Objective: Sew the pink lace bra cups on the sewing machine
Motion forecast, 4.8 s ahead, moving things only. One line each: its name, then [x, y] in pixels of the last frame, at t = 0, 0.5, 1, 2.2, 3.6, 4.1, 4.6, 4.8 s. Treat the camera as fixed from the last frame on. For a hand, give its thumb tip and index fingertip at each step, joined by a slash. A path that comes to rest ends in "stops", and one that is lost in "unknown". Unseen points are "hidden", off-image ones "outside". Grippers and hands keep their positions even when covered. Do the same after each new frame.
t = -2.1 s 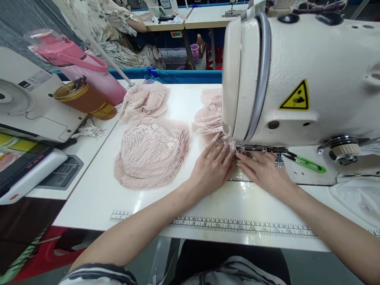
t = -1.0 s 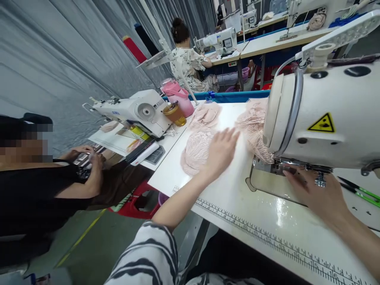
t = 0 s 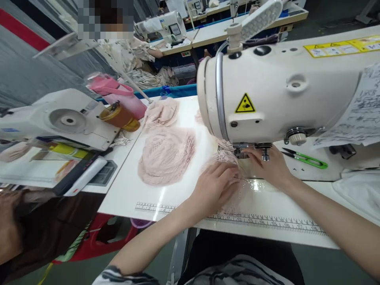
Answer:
pink lace bra cup: [224, 184] [218, 194] [224, 189] [222, 179] [224, 163] [221, 163] [223, 152] [224, 150]
left hand: [239, 184]/[242, 176] [230, 169]/[233, 159] [233, 163]/[229, 164] [234, 166]/[238, 155] [224, 185]/[229, 177] [200, 184]/[207, 181] [220, 163]/[220, 173] [219, 161]/[220, 172]
right hand: [252, 153]/[243, 152] [250, 163]/[239, 171] [240, 168]/[241, 161] [252, 163]/[242, 160] [252, 162]/[241, 161] [248, 171]/[236, 167] [244, 168]/[239, 166] [244, 167]/[238, 170]

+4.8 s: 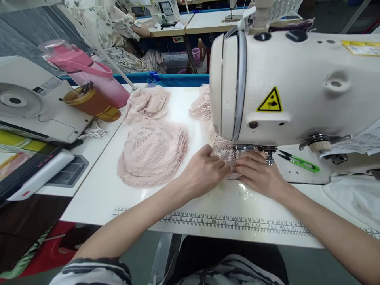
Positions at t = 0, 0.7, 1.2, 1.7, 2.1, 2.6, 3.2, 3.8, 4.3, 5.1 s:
pink lace bra cup: [221, 150] [216, 154] [216, 149] [216, 148] [215, 148] [217, 148] [219, 148] [218, 146] [219, 146] [216, 135]
left hand: [217, 162]/[217, 174] [224, 169]/[236, 160] [216, 167]/[234, 159] [221, 169]/[232, 156] [227, 170]/[231, 155] [229, 170]/[232, 155] [230, 169]/[237, 158] [223, 165]/[231, 160] [220, 164]/[224, 165] [219, 159]/[217, 167]
right hand: [242, 169]/[235, 172] [238, 172]/[229, 174] [235, 170]/[229, 173] [238, 167]/[231, 172] [239, 167]/[233, 169] [245, 162]/[238, 162] [243, 161]/[239, 161] [241, 164]/[231, 166] [236, 168]/[231, 170] [232, 173]/[224, 172]

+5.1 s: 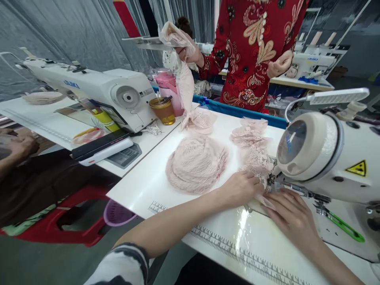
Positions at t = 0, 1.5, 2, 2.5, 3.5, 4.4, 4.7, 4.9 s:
pink lace bra cup: [259, 165] [256, 175] [255, 174] [255, 173] [255, 172] [257, 171] [258, 174] [259, 174]
left hand: [256, 187]/[252, 194] [255, 194]/[267, 191] [251, 192]/[265, 191] [253, 199]/[265, 190] [263, 201]/[269, 189] [258, 194]/[266, 191] [265, 203]/[258, 202] [267, 203]/[258, 203]
right hand: [269, 206]/[262, 203] [274, 202]/[266, 202] [271, 203]/[262, 203] [274, 203]/[262, 200] [281, 198]/[275, 195] [274, 200]/[267, 202] [270, 207]/[270, 211] [266, 210]/[267, 210]

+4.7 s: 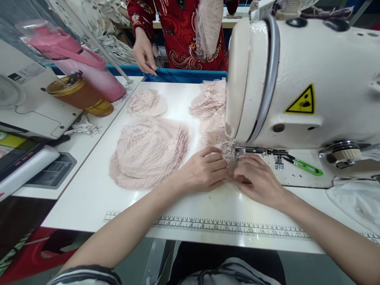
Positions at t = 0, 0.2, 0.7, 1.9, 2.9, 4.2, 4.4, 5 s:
pink lace bra cup: [218, 146] [219, 146] [221, 147] [214, 142] [212, 141] [212, 137] stops
left hand: [229, 175]/[223, 175] [231, 175]/[223, 177] [229, 174]/[227, 174] [227, 180]/[237, 159] [232, 174]/[240, 159] [225, 167]/[230, 161] [226, 167]/[232, 159] [227, 168]/[237, 157]

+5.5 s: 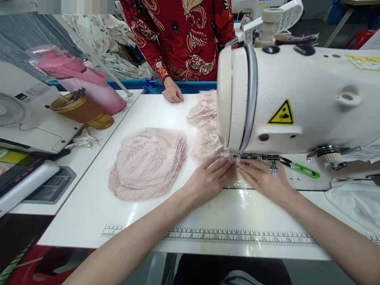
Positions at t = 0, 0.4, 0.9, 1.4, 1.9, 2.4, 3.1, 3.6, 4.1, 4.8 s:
pink lace bra cup: [148, 162] [148, 162] [148, 162] [148, 162] [145, 161] [144, 164] [88, 221] [222, 200] [220, 195] [219, 194]
left hand: [226, 175]/[236, 168] [227, 174]/[233, 163] [227, 173]/[231, 160] [229, 172]/[232, 161] [162, 159]/[165, 165] [158, 162]/[159, 173] [103, 150]/[113, 160] [240, 185]/[237, 170] [240, 182]/[238, 165] [238, 182]/[238, 165]
right hand: [243, 168]/[239, 165] [238, 174]/[235, 167] [236, 172]/[233, 161] [242, 167]/[244, 161] [243, 169]/[245, 166] [248, 169]/[244, 166] [247, 162]/[245, 161] [253, 167]/[238, 162] [250, 167]/[238, 162] [250, 167]/[239, 163]

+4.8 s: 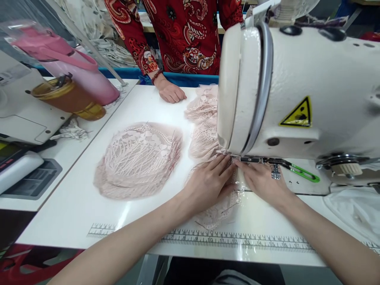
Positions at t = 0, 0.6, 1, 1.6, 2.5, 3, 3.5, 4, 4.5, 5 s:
pink lace bra cup: [215, 196] [213, 194] [219, 185] [221, 186] [219, 179] [219, 178] [221, 177] [221, 174] [215, 169] [214, 165]
left hand: [236, 184]/[236, 166] [236, 183]/[236, 165] [234, 213]/[234, 201] [221, 206]/[220, 203] [228, 191]/[235, 173] [230, 193]/[235, 172] [237, 199]/[237, 172] [229, 187]/[238, 177] [221, 185]/[230, 173] [217, 179]/[229, 169]
right hand: [249, 168]/[237, 163] [247, 169]/[235, 161] [253, 178]/[239, 178] [249, 193]/[249, 198] [242, 187]/[236, 189] [243, 186]/[236, 190] [246, 180]/[241, 182] [247, 177]/[242, 178] [238, 182]/[229, 185] [239, 176]/[229, 179]

